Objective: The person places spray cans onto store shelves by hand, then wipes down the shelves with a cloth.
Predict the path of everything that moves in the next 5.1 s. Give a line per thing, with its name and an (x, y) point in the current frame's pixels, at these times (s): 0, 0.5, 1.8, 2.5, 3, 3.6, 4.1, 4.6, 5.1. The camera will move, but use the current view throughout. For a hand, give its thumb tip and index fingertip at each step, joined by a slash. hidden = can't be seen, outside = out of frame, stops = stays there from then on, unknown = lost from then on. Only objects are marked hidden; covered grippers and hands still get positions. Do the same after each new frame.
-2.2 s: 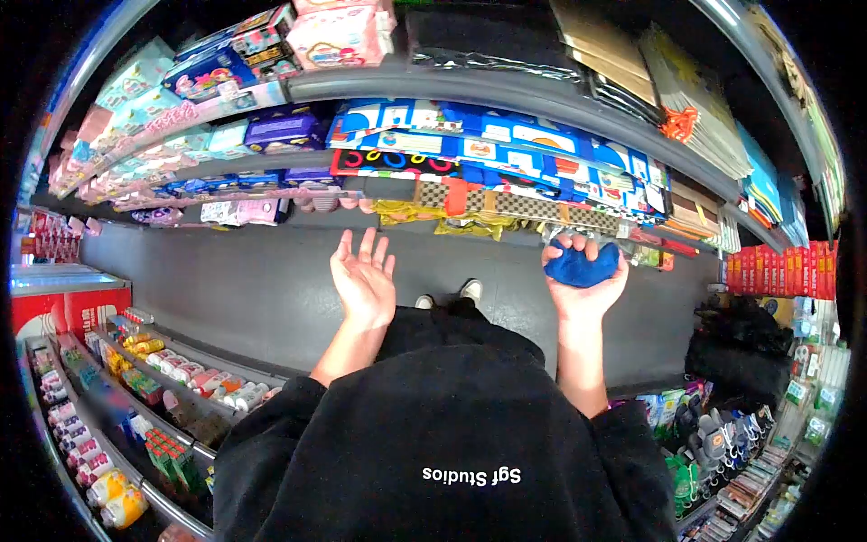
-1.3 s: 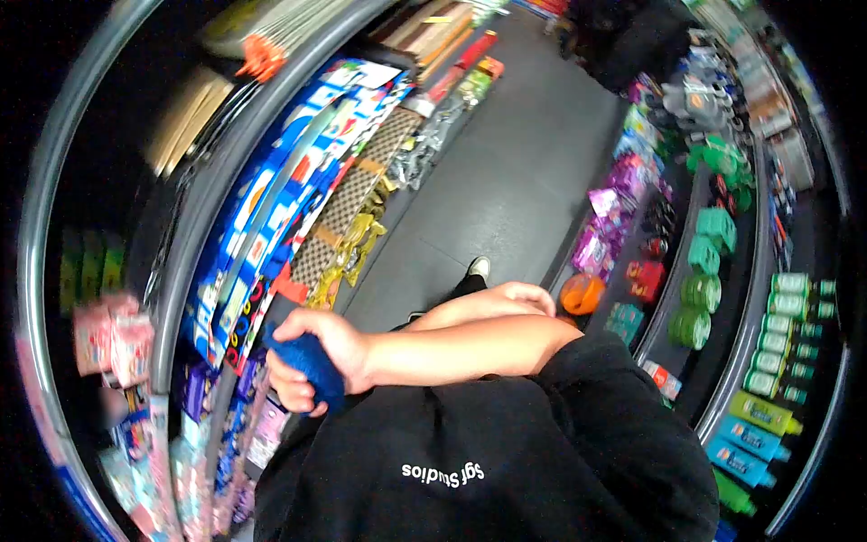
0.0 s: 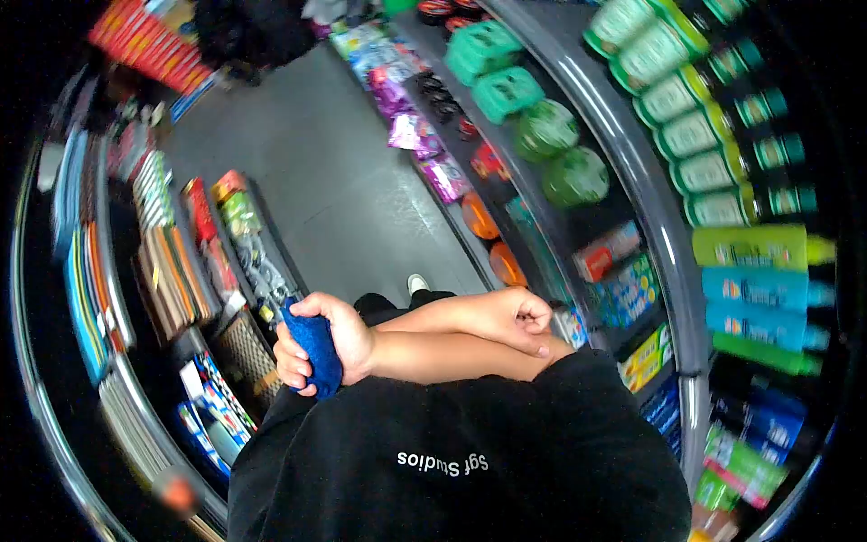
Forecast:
blue cloth: (314, 348) (285, 300) (282, 254) (270, 256) (274, 253) (356, 280) (505, 432) (561, 471) (562, 466)
left hand: (533, 356)/(541, 345) (487, 385)/(496, 368) (408, 437)/(425, 423) (426, 419)/(440, 416) (434, 411)/(434, 404) (426, 397)/(409, 386) (456, 346)/(457, 349) (625, 415)/(651, 413) (658, 408)/(698, 408)
right hand: (292, 301)/(307, 353) (276, 251)/(269, 301) (299, 208)/(268, 247) (281, 209)/(260, 254) (288, 206)/(264, 251) (402, 252)/(357, 262) (517, 429)/(516, 424) (568, 469)/(570, 462) (568, 463)/(570, 454)

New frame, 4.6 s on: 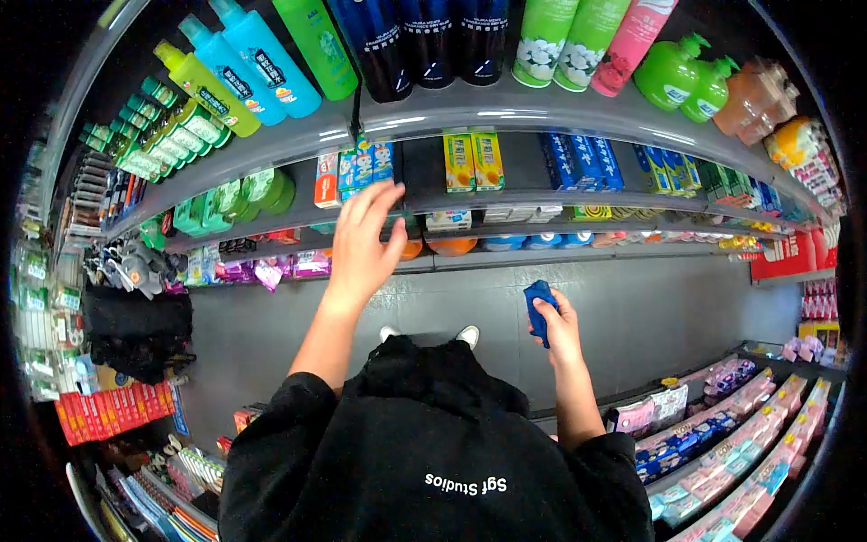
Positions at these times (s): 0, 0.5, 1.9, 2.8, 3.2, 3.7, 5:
blue cloth: (539, 309) (522, 306) (510, 317) (518, 351) (537, 360) (535, 366) (588, 361)
left hand: (396, 222)/(399, 188) (413, 173)/(411, 116) (412, 214)/(416, 210) (502, 357)/(506, 349) (517, 364)/(521, 357) (521, 372)/(522, 363) (572, 330)/(575, 330)
right hand: (536, 299)/(539, 291) (518, 298)/(519, 288) (511, 310)/(510, 290) (505, 368)/(506, 358) (519, 375)/(522, 367) (518, 379)/(522, 373) (572, 364)/(578, 356)

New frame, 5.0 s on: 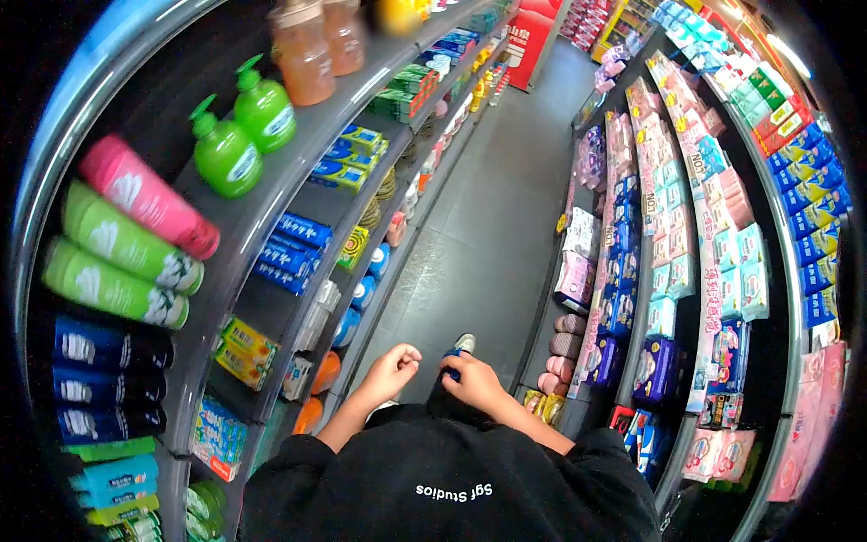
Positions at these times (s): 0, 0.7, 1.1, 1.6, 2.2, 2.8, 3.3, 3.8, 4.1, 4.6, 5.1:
blue cloth: (451, 362) (561, 219) (553, 157) (494, 64) (457, 73) (520, 67) (545, 70) (517, 57) (478, 42) (424, 44) (446, 25)
left hand: (415, 364)/(417, 360) (521, 239)/(519, 237) (508, 168)/(506, 167) (477, 134)/(474, 134) (462, 132)/(454, 129) (474, 37)/(467, 22) (483, 31)/(475, 12) (471, 60)/(466, 58) (457, 87)/(454, 90) (449, 125)/(444, 118) (455, 106)/(451, 101)
right hand: (444, 379)/(442, 368) (558, 221)/(561, 215) (551, 160)/(553, 153) (492, 69)/(489, 57) (456, 76)/(445, 65) (520, 68)/(516, 64) (545, 70)/(542, 67) (517, 59)/(513, 53) (476, 47)/(472, 38) (425, 52)/(422, 44) (448, 31)/(444, 24)

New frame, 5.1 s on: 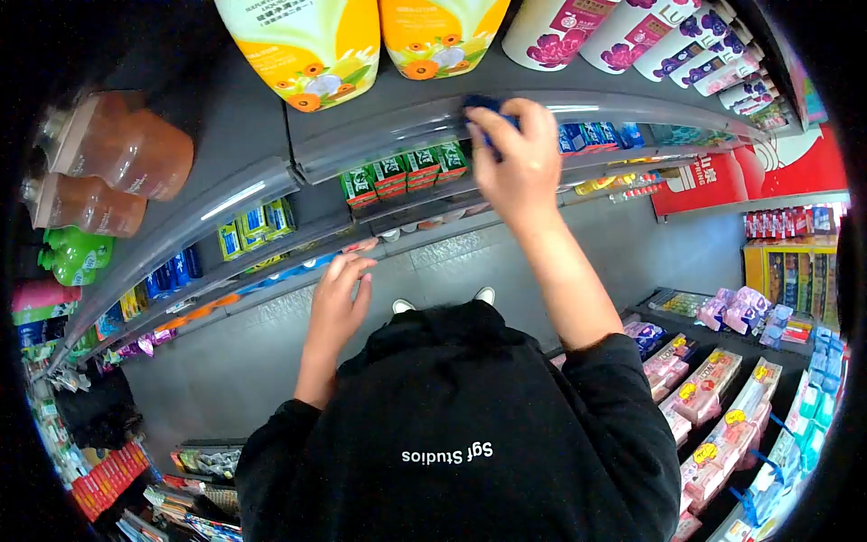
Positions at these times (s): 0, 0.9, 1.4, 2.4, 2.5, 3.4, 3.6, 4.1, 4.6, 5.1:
blue cloth: (485, 119) (552, 119) (662, 119) (675, 116) (694, 118) (681, 125) (695, 128) (720, 128) (721, 131) (713, 146)
left hand: (366, 279)/(369, 265) (501, 150)/(515, 106) (473, 139)/(475, 107) (477, 133)/(479, 109) (484, 130)/(484, 107) (478, 130)/(468, 108) (488, 134)/(474, 107) (476, 135)/(480, 109) (473, 143)/(470, 109) (475, 149)/(474, 114)
right hand: (481, 135)/(476, 115) (549, 147)/(551, 118) (656, 130)/(661, 113) (672, 127)/(678, 113) (691, 122)/(698, 112) (677, 121)/(685, 117) (692, 121)/(698, 119) (718, 122)/(721, 122) (719, 123)/(721, 122) (713, 145)/(714, 144)

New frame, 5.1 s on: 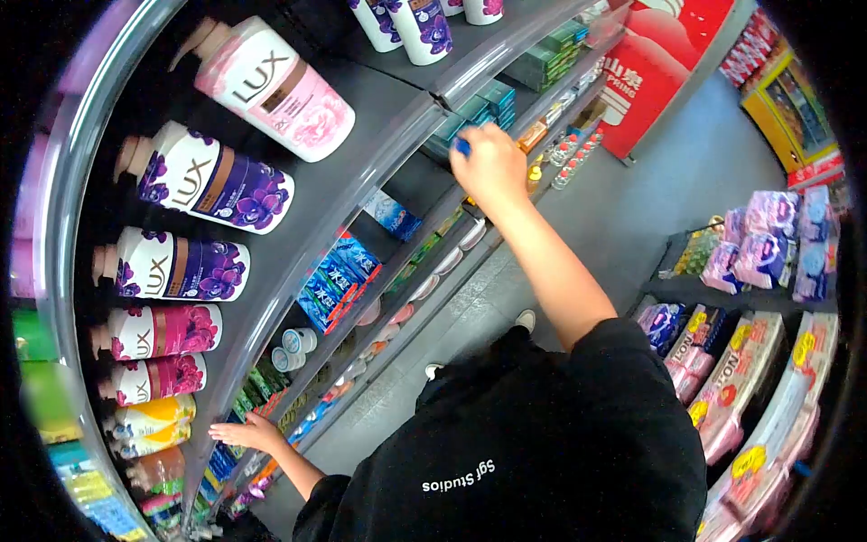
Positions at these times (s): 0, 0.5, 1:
blue cloth: (463, 146) (462, 133) (480, 67)
left hand: (240, 414)/(210, 426) (320, 311)/(315, 300) (340, 254)/(336, 247)
right hand: (458, 147)/(464, 140) (453, 139)/(454, 117) (466, 64)/(469, 50)

